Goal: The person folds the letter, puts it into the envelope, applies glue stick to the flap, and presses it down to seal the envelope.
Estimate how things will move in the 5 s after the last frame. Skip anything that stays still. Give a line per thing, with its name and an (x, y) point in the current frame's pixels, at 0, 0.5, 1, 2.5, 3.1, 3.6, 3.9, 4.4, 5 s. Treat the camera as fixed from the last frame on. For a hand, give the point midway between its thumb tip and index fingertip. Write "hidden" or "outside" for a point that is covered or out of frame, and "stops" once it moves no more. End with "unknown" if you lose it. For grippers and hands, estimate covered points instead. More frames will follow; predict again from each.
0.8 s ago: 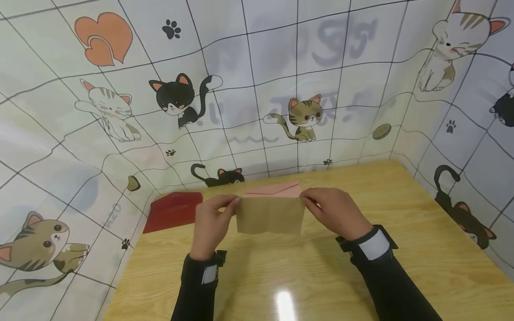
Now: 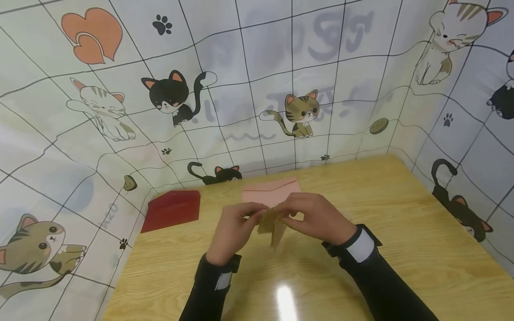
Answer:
tan letter paper: (273, 226) (281, 232) (275, 223) (285, 234) (270, 216) (274, 219) (276, 223) stops
red envelope: (172, 210) (172, 210) (172, 210) (172, 210) (172, 210) (172, 210) (178, 208) (179, 208) (182, 209)
left hand: (271, 212) (283, 219) (267, 211) (275, 218) (247, 204) (183, 201) (166, 216) (167, 221) (164, 223)
right hand: (282, 216) (281, 218) (291, 211) (283, 217) (295, 209) (295, 214) (296, 217) stops

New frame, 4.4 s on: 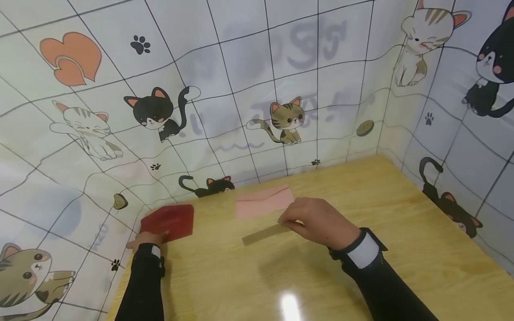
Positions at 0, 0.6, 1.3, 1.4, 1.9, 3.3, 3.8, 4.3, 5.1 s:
tan letter paper: (266, 234) (266, 235) (263, 235) (262, 233) (264, 229) (266, 211) (276, 179) (280, 175) (269, 181)
red envelope: (168, 223) (172, 224) (178, 209) (180, 206) (224, 215) (237, 187) (239, 205) (239, 204) (229, 200)
left hand: (160, 236) (157, 237) (154, 213) (159, 204) (208, 200) (246, 201) (249, 201) (249, 200) (244, 199)
right hand: (286, 226) (286, 227) (285, 227) (284, 226) (283, 217) (289, 200) (303, 183) (306, 183) (293, 187)

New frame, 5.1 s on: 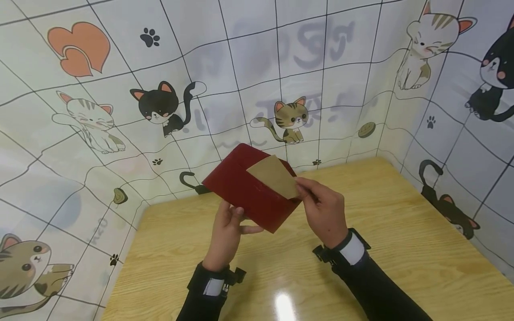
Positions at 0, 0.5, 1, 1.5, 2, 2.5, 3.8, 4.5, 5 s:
red envelope: (251, 190) (252, 189) (254, 190) (256, 189) (259, 191) (259, 191) (248, 198) (267, 239) (267, 244)
left hand: (249, 196) (250, 195) (250, 196) (250, 196) (252, 197) (253, 197) (245, 212) (245, 262) (249, 270)
right hand: (299, 185) (296, 187) (293, 189) (289, 192) (286, 198) (284, 200) (289, 210) (306, 233) (309, 241)

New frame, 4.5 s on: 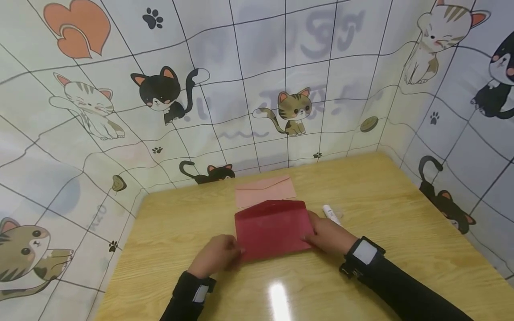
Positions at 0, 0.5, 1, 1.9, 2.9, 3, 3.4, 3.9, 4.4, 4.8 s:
red envelope: (274, 231) (273, 236) (262, 239) stops
white glue stick: (332, 216) (332, 216) (332, 216) (326, 204) (278, 219) (276, 217) (271, 214) (266, 205) stops
left hand: (245, 253) (249, 260) (250, 257) (270, 227) (284, 218) (283, 218) (278, 216) (273, 209) stops
right hand: (305, 225) (308, 234) (314, 224) (331, 208) (284, 231) (285, 230) (282, 224) (275, 219) (275, 214) (272, 220)

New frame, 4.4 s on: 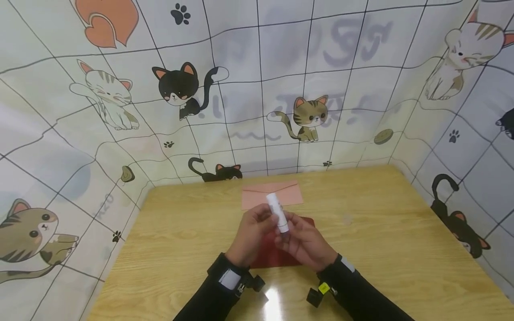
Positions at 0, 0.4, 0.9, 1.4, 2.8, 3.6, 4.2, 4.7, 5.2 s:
white glue stick: (278, 212) (274, 212) (278, 213) (277, 212) (278, 223) (281, 221) (300, 222) (295, 214) (275, 217)
left hand: (283, 214) (280, 215) (284, 216) (284, 214) (267, 253) (268, 255) (266, 256) (279, 246) (282, 215)
right hand: (285, 220) (282, 225) (285, 221) (288, 219) (280, 229) (282, 228) (301, 226) (300, 215) (286, 221)

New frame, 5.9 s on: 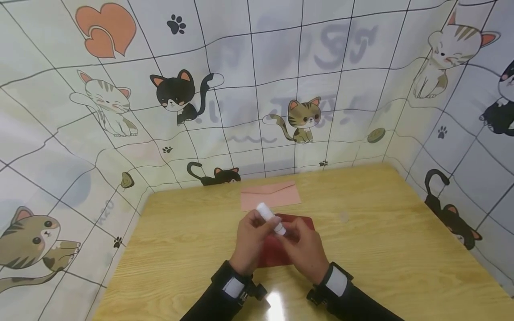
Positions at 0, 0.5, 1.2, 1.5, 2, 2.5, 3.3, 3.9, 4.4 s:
white glue stick: (271, 218) (274, 216) (274, 217) (273, 218) (274, 217) (275, 217) (278, 218) (337, 225) hidden
left hand: (280, 219) (279, 212) (280, 215) (281, 217) (279, 213) (280, 217) (279, 216) (259, 206) (266, 220)
right hand: (284, 235) (286, 224) (286, 228) (285, 231) (285, 221) (286, 227) (292, 230) (345, 238) (312, 228)

